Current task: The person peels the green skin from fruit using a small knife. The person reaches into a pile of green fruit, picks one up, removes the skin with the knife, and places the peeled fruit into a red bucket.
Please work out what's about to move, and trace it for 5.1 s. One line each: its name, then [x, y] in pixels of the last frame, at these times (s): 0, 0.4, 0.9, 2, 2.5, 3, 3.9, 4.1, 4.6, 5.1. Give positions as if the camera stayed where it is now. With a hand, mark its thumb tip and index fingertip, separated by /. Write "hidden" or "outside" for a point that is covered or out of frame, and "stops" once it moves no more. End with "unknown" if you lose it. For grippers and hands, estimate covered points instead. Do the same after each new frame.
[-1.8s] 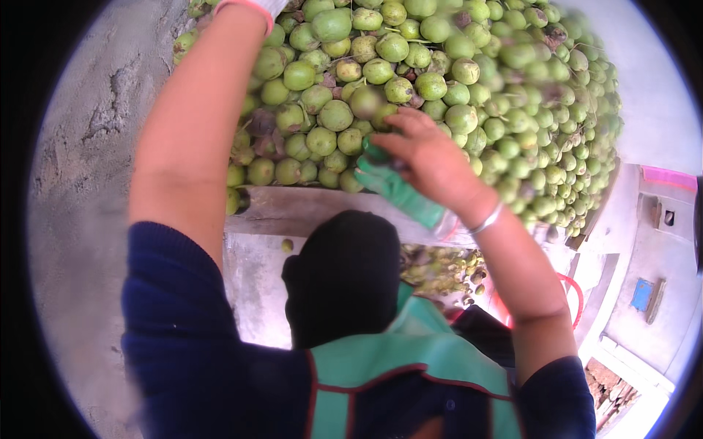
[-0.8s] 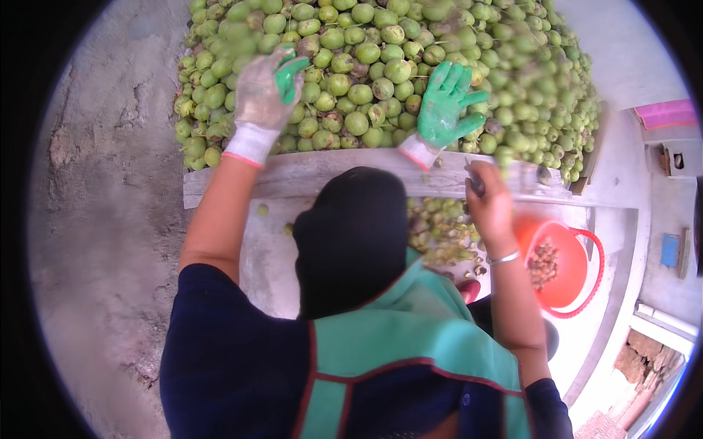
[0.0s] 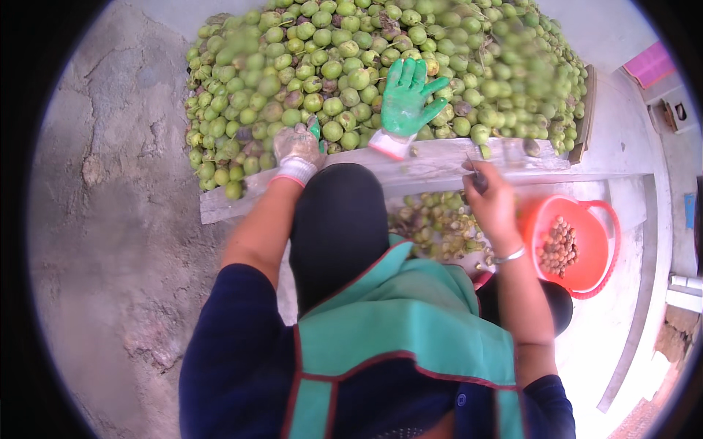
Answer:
small curved knife with dark handle: [477, 178] [491, 184] [526, 153] [513, 191] [496, 191] [516, 175] [489, 179] [486, 180] [517, 180] [503, 192]
round green fruit: hidden hidden [505, 144] [483, 158] [476, 167] [481, 159] [469, 167] [467, 169] [481, 169] [474, 163]
left hand: [317, 138]/[308, 127] [310, 137]/[299, 120] [484, 151]/[514, 125] [489, 135]/[498, 150] [482, 153]/[477, 158] [482, 137]/[496, 151] [482, 159]/[478, 153] [475, 153]/[477, 151] [486, 149]/[498, 160] [483, 144]/[499, 159]
right hand: [467, 181]/[470, 168] [481, 187]/[484, 174] [512, 157]/[509, 137] [505, 195]/[514, 184] [490, 196]/[496, 191] [518, 186]/[509, 189] [493, 182]/[487, 192] [482, 189]/[489, 190] [516, 188]/[515, 186] [500, 199]/[503, 196]

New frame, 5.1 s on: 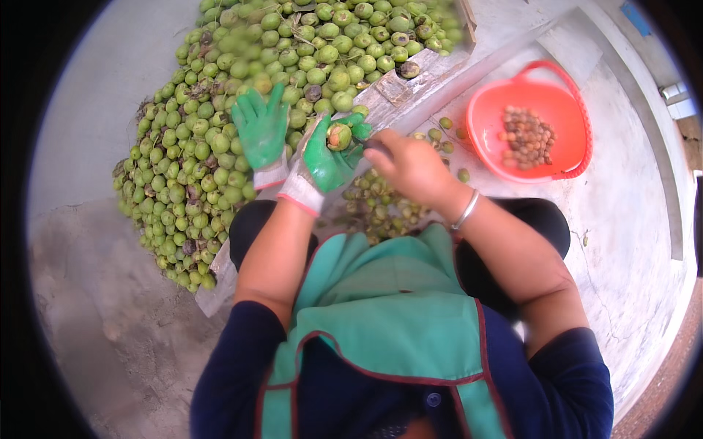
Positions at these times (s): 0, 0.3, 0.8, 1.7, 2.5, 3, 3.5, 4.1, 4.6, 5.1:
small curved knife with dark handle: [371, 144] [367, 145] [351, 157] [374, 143] [355, 167] [371, 149] [366, 162] [369, 123] [367, 156] [360, 176]
round green fruit: [338, 136] [345, 136] [345, 139] [343, 135] [338, 135] [344, 144] [348, 156] [334, 127] [349, 147] [353, 163]
left hand: [332, 114]/[361, 113] [338, 118]/[365, 115] [347, 135]/[360, 126] [338, 118]/[363, 116] [336, 117]/[359, 124] [352, 141]/[358, 128] [342, 133]/[351, 131] [321, 109]/[350, 103] [354, 141]/[367, 131] [350, 148]/[360, 148]
right hand: [369, 154]/[380, 146] [366, 156]/[377, 149] [356, 168]/[366, 157] [369, 149]/[383, 141] [364, 174]/[376, 159] [366, 162]/[379, 154] [360, 168]/[376, 166] [376, 133]/[380, 145] [361, 167]/[378, 161] [363, 187]/[377, 176]

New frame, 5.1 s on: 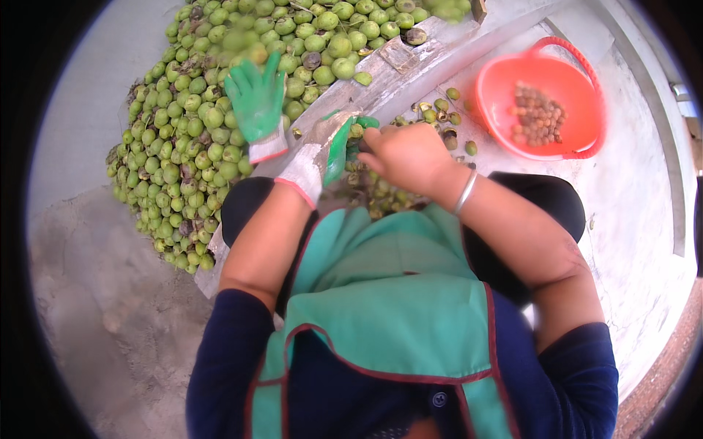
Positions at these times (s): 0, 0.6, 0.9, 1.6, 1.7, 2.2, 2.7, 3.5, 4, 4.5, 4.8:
small curved knife with dark handle: [362, 146] [393, 92] [396, 92] [389, 98] [387, 103] [383, 109] [382, 120] [376, 102] [375, 111] [372, 124] [369, 121]
round green fruit: [355, 133] [349, 114] [369, 101] [355, 93] [356, 95] [363, 105] [361, 103] [358, 100] stops
left hand: [352, 117]/[362, 117] [349, 96]/[368, 90] [354, 90]/[372, 82] [340, 83]/[367, 82] [341, 83]/[366, 83] [350, 88]/[361, 95] [356, 104]/[357, 101] [346, 86]/[370, 83] [366, 98]/[372, 95] [337, 86]/[366, 84] [344, 91]/[366, 83]
right hand: [366, 158]/[381, 146] [379, 110]/[394, 112] [369, 111]/[381, 102] [381, 110]/[395, 110] [380, 113]/[393, 113] [377, 118]/[387, 118] [375, 128]/[387, 132] [382, 107]/[381, 131] [377, 114]/[380, 137] [377, 137]/[391, 125] [376, 137]/[389, 124]

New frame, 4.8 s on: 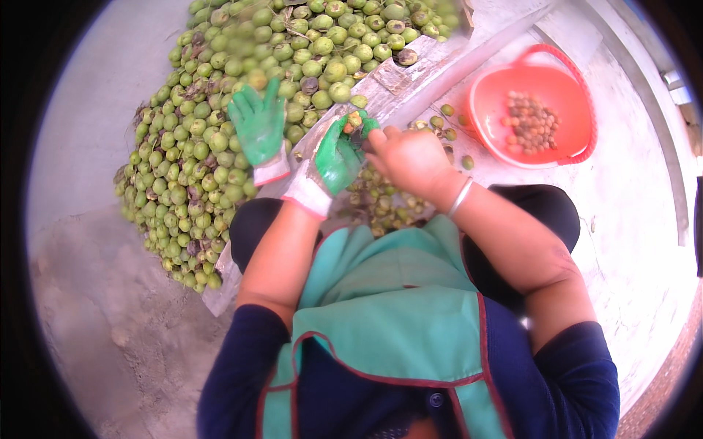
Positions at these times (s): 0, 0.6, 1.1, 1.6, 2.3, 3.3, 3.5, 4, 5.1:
small curved knife with dark handle: [365, 143] [364, 139] [368, 136] [366, 143] [397, 116] [369, 127] [368, 133] [367, 131] [440, 107]
round green fruit: [351, 122] [351, 123] [361, 126] [364, 128] [370, 130] [350, 104] [351, 110] [357, 118] hidden
left hand: [340, 116]/[360, 107] [344, 114]/[356, 110] [347, 116]/[359, 120] [349, 131]/[353, 122] [361, 106]/[362, 76] [343, 111]/[356, 100] [331, 108]/[356, 100] [345, 114]/[359, 104] [405, 112]/[421, 112]
right hand: [372, 158]/[384, 144] [363, 151]/[380, 142] [366, 147]/[379, 145] [365, 155]/[382, 145] [376, 121]/[365, 123] [365, 143]/[380, 133] [363, 147]/[377, 138] [370, 138]/[377, 153] [434, 125]/[449, 117]

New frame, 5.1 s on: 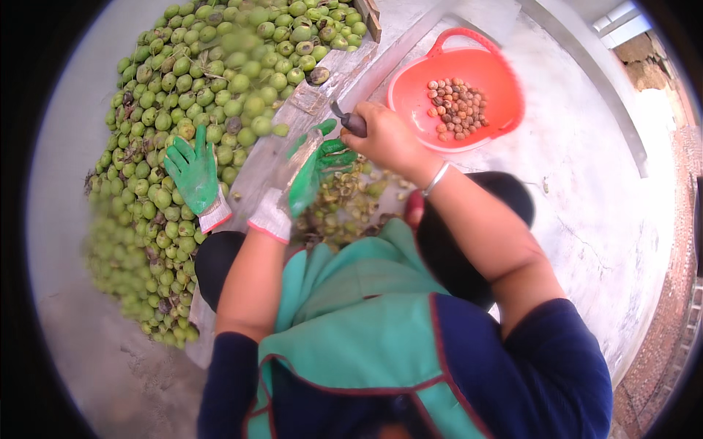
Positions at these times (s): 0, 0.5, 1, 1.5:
small curved knife with dark handle: [348, 119] [367, 107] [186, 203] [179, 232]
left hand: [315, 133]/[334, 128] [159, 302]/[159, 273] [264, 335]/[261, 340] [255, 312]/[248, 318]
right hand: [346, 138]/[359, 126] [357, 123]/[360, 121] [197, 220]/[201, 211] [191, 247]/[190, 242]

